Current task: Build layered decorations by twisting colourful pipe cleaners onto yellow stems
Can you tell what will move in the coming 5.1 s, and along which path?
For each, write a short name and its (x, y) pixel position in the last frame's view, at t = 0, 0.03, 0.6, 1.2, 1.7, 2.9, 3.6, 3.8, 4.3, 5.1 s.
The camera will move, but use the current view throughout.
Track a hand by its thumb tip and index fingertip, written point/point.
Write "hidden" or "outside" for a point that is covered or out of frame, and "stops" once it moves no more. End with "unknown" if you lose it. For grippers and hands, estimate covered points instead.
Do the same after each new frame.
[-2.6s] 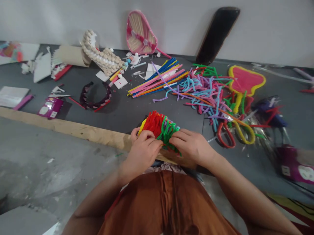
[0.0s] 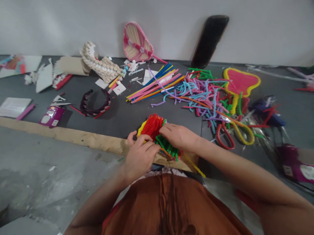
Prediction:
multicoloured woven pipe-cleaner fan with yellow stem: (159, 136) (159, 136) (162, 136) (163, 136) (165, 142) (162, 142) (164, 138) (162, 137) (157, 135) (159, 136)
short green pipe-cleaner piece: hidden hidden hidden hidden hidden (151, 132) (152, 138) (150, 136) (149, 144) (133, 150)
left hand: (156, 148)/(160, 150) (156, 148)/(161, 150) (157, 148)/(161, 149) (157, 148)/(162, 149) (157, 148)/(162, 146) (156, 136)/(157, 137) (153, 138)/(156, 143) (151, 137)/(156, 140) (142, 142)/(144, 147) (129, 139)/(132, 137)
right hand: (164, 135)/(162, 135) (165, 134)/(162, 134) (168, 125)/(163, 126) (179, 124)/(177, 127) (149, 129)/(152, 136) (165, 138)/(167, 135) (169, 130)/(170, 130) (169, 137)/(163, 134) (164, 153)/(159, 141) (169, 147)/(161, 136)

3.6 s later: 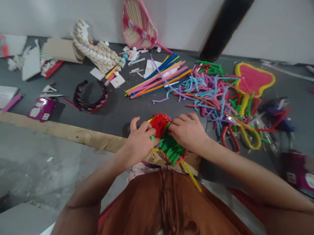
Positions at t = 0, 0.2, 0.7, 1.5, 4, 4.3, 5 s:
multicoloured woven pipe-cleaner fan with yellow stem: (165, 138) (164, 138) (158, 135) (160, 138) stops
scissors with red and yellow handles: (235, 129) (235, 129) (235, 129) (235, 129) (179, 176) (175, 174) (184, 180)
short green pipe-cleaner piece: (153, 138) (150, 136) (149, 145) (131, 150) (144, 163) (144, 165) (128, 157)
left hand: (153, 138)/(156, 143) (152, 137)/(156, 141) (142, 143)/(144, 148) (128, 139)/(131, 136) (148, 152)/(152, 155) (148, 154)/(153, 155) (138, 147)/(140, 149)
right hand: (171, 130)/(172, 130) (171, 139)/(164, 135) (164, 154)/(159, 141) (171, 150)/(163, 138) (173, 177)/(165, 178) (167, 177)/(160, 176) (176, 184)/(168, 176)

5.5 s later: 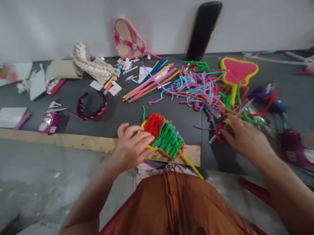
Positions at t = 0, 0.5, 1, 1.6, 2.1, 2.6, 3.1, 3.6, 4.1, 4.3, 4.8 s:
multicoloured woven pipe-cleaner fan with yellow stem: (162, 136) (163, 136) (170, 131) (173, 124) (167, 127) (161, 128) (159, 128) (160, 129) (161, 129) (159, 128) (159, 127)
left hand: (152, 146)/(154, 138) (154, 147)/(156, 146) (165, 143)/(165, 143) (171, 131)/(170, 135) (160, 137)/(161, 138) (160, 144)/(162, 145) (162, 147)/(162, 146) (162, 144)/(163, 144) (159, 145)/(159, 145) stops
right hand: (222, 128)/(225, 115) (201, 143)/(196, 136) (176, 163)/(170, 160) (173, 138)/(173, 140) (179, 147)/(176, 150) (174, 135)/(174, 140) (168, 134)/(169, 137) (175, 142)/(172, 144) (170, 150)/(166, 144) (167, 148)/(163, 143) (164, 144)/(161, 141)

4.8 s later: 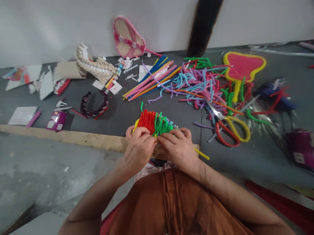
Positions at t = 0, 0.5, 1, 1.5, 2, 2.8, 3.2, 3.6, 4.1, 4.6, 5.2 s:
left hand: (156, 141)/(156, 145) (156, 140)/(156, 142) (154, 138)/(156, 140) (154, 141)/(160, 138) (155, 140)/(159, 140) (156, 142)/(160, 142) (157, 142)/(158, 144) (157, 143)/(158, 143) (158, 143)/(158, 144) (158, 141)/(158, 143) (157, 141)/(158, 141)
right hand: (161, 142)/(158, 139) (161, 141)/(158, 140) (162, 157)/(156, 144) (155, 146)/(154, 153) (159, 151)/(154, 154) (162, 151)/(158, 154) (166, 149)/(164, 150) (166, 140)/(165, 144) (164, 140)/(162, 143) (162, 147)/(161, 145) (162, 143)/(162, 141)

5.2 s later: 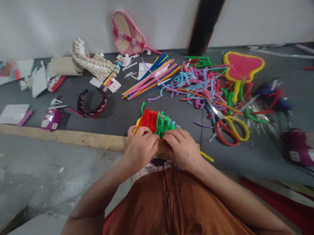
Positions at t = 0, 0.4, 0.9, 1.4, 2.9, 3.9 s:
multicoloured woven pipe-cleaner fan with yellow stem: (158, 124) (158, 124) (157, 125) (158, 123) (159, 133) (168, 119)
left hand: (158, 140)/(159, 141) (158, 140)/(160, 142) (159, 141)/(160, 143) (158, 140)/(160, 142) (148, 141)/(142, 129) (151, 127)/(152, 108)
right hand: (163, 143)/(162, 141) (166, 142)/(163, 142) (167, 138)/(164, 142) (164, 142)/(165, 144) (181, 145)/(180, 136) (172, 136)/(170, 128)

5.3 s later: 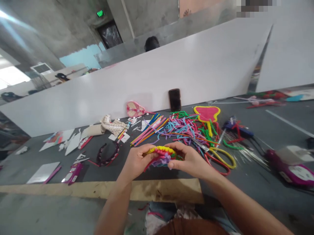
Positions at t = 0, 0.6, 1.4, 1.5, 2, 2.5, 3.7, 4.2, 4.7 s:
multicoloured woven pipe-cleaner fan with yellow stem: (161, 157) (165, 158) (160, 165) (161, 163) (164, 166) (160, 170) (164, 190) (163, 188) (165, 193)
left hand: (160, 153)/(161, 152) (166, 155)/(163, 153) (162, 156)/(159, 150) (161, 160)/(158, 142) (156, 160)/(157, 159) (151, 163)/(151, 164) (161, 170)/(161, 169) (162, 167)/(162, 168) (163, 170)/(163, 169)
right hand: (166, 164)/(164, 148) (167, 157)/(165, 150) (163, 152)/(162, 153) (165, 150)/(166, 153) (168, 141)/(164, 140) (159, 146)/(156, 143) (161, 170)/(162, 171) (162, 168)/(165, 170) (163, 168)/(167, 173)

